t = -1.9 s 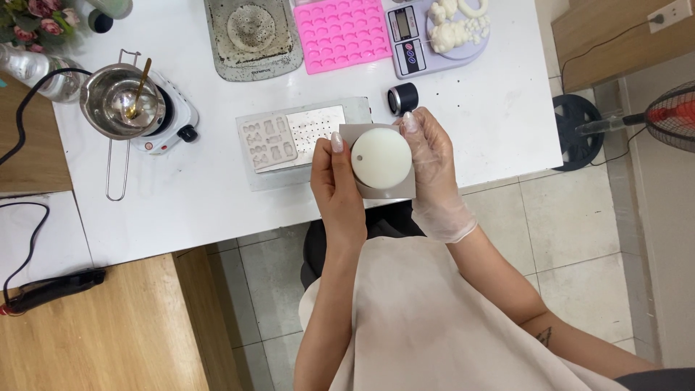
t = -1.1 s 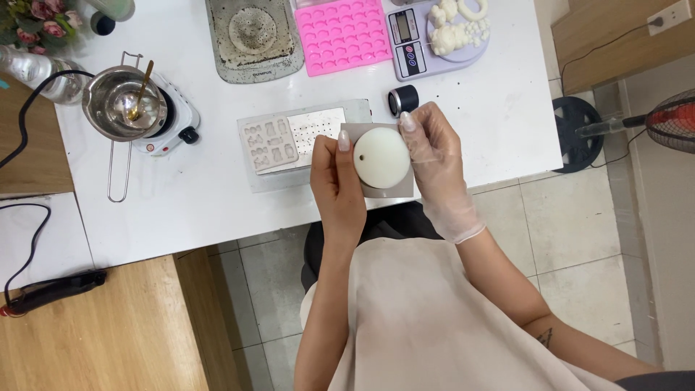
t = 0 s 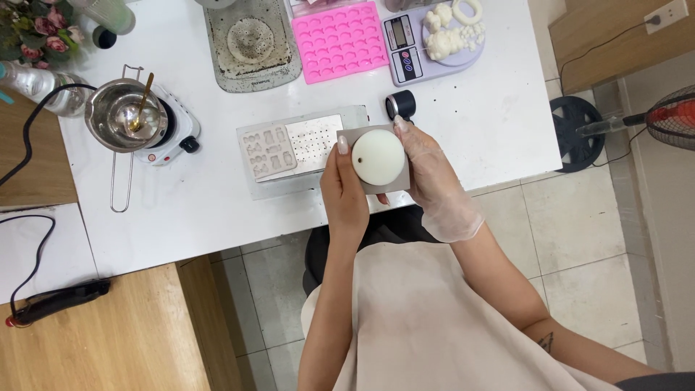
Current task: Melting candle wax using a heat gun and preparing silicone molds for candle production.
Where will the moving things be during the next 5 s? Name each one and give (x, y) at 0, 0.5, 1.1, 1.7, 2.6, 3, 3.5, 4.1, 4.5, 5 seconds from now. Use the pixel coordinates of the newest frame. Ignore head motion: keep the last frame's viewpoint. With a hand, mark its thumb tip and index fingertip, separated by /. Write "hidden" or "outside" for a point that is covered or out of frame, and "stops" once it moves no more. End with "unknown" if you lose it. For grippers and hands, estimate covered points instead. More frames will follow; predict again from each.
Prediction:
round white wax disc: (378, 157) (376, 153) (371, 164) (398, 133) (370, 38) (362, 43) stops
gray square silicone mold with round cavity: (375, 161) (373, 161) (365, 155) (377, 158) (340, 171) (332, 165) (321, 146) (265, 159) (99, 261) outside
left hand: (337, 142)/(369, 154) (338, 145)/(367, 148) (346, 145)/(369, 151) (353, 139)/(369, 157) (318, 152)/(337, 156) (309, 143)/(329, 156) (300, 149)/(314, 144) (215, 184)/(228, 167) (34, 359)/outside outside
right hand: (397, 121)/(378, 133) (398, 122)/(378, 137) (397, 161)/(373, 134) (420, 134)/(403, 144) (379, 40)/(373, 41) (371, 48)/(367, 41) (423, 55)/(414, 40) (248, 152)/(248, 132) (40, 293)/(46, 277) outside

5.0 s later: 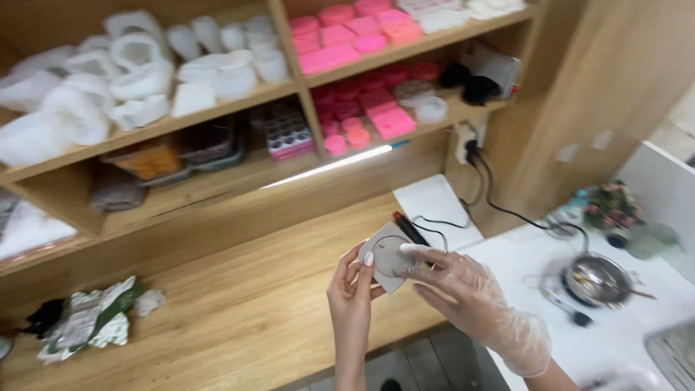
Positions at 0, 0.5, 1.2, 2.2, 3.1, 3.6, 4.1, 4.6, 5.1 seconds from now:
gray square silicone mold with round cavity: (389, 256) (210, 264) outside outside outside hidden hidden hidden hidden
left hand: (369, 262)/(367, 244) (167, 288)/(178, 272) outside outside outside outside unknown
right hand: (418, 289)/(406, 273) (226, 273)/(198, 268) outside outside outside unknown

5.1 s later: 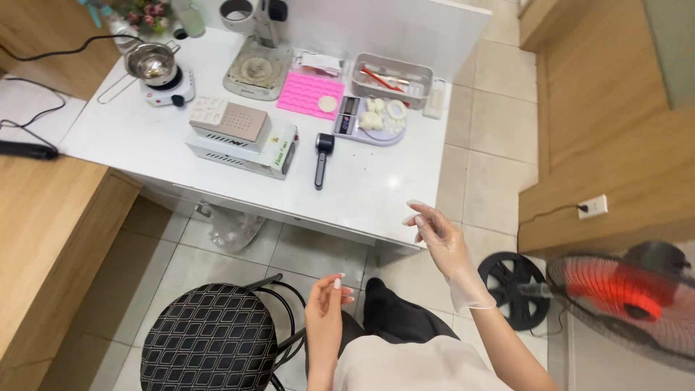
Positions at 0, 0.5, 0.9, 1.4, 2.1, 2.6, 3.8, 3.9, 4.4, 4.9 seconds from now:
white multi-cavity silicone mold: (207, 111) (207, 111) (207, 111) (207, 111) (207, 111) (191, 115) (219, 92) (220, 77) (216, 53) (213, 57)
left hand: (337, 287)/(344, 277) (310, 207)/(318, 203) (280, 158)/(286, 159) (263, 132)/(266, 137) (192, 104)/(203, 119) (164, 106)/(161, 77) (185, 92)/(188, 55) (177, 73)/(178, 30) (151, 44)/outside (145, 46)/outside
right hand: (417, 222)/(410, 207) (340, 166)/(332, 148) (313, 154)/(321, 140) (294, 124)/(298, 114) (243, 111)/(248, 104) (198, 105)/(212, 88) (201, 79)/(224, 64) (206, 68)/(228, 50) (206, 46)/(226, 33) (208, 50)/(224, 43)

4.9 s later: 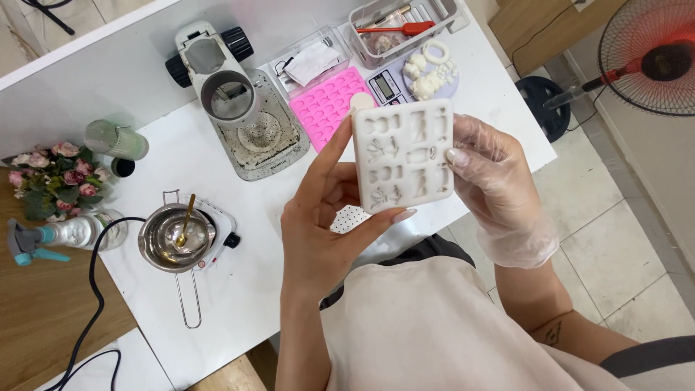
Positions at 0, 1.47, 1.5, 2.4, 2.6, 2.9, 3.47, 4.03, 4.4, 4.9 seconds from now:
white multi-cavity silicone mold: (404, 154) (159, 203) (157, 204) (153, 205) (140, 210) (140, 214) (337, 199) (332, 214) stops
left hand: (403, 223)/(351, 128) (116, 226)/(125, 216) (115, 227)/(124, 218) (116, 231)/(119, 219) (117, 233)/(114, 219) (112, 237)/(113, 223) (303, 199)/(296, 189) (292, 242)/(283, 230) (220, 291)/(182, 293) (214, 283)/(180, 268)
right hand: (451, 157)/(441, 129) (137, 216)/(135, 187) (135, 218)/(135, 189) (172, 215)/(140, 184) (164, 193)/(125, 180) (152, 210)/(116, 194) (350, 198)/(354, 190) (316, 191)/(314, 173) (209, 181)/(218, 159) (171, 202)/(178, 194)

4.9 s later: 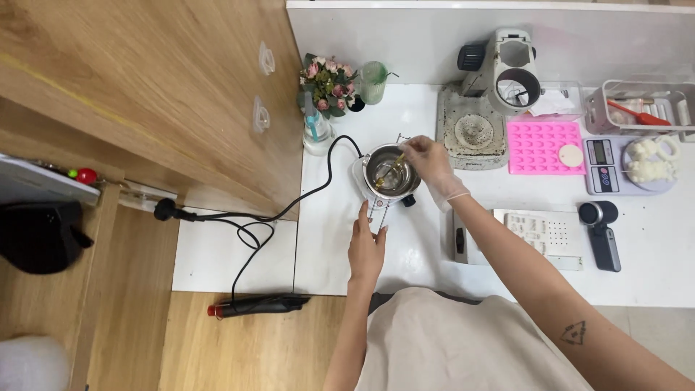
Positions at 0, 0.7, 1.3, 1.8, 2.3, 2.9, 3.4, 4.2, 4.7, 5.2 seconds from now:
gold spoon: (392, 168) (401, 157) (398, 158) (397, 167) (400, 165) (397, 159) (391, 162) (401, 166) (401, 157) (397, 156)
right hand: (398, 150)/(400, 148) (423, 147)/(417, 156) (417, 149)/(410, 158) (413, 153)/(410, 162) (415, 150)/(413, 160) (415, 148)/(412, 152) (408, 150)/(407, 158) (412, 145)/(412, 158) (412, 140)/(414, 152) (409, 140)/(407, 148)

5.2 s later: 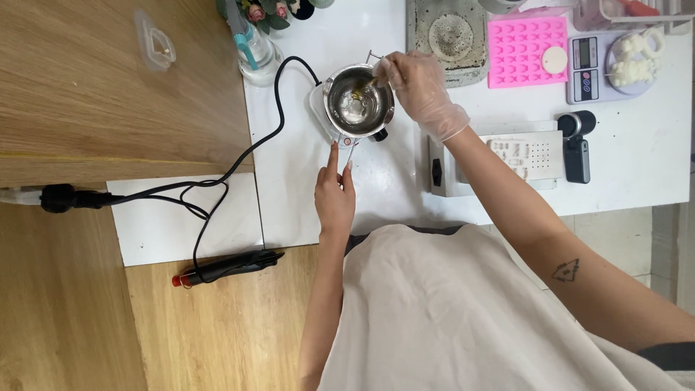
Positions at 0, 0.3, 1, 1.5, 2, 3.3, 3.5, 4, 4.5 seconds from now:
gold spoon: (366, 89) (359, 102) (360, 99) (367, 103) (374, 88) (358, 102) (360, 103) (366, 109) (365, 87)
right hand: (379, 62)/(377, 72) (369, 75)/(372, 87) (370, 71)/(367, 82) (370, 72)/(376, 88) (376, 58)/(382, 78) (358, 87)/(369, 95) (362, 88)/(371, 94) (365, 88)/(375, 96) (374, 62)/(375, 74)

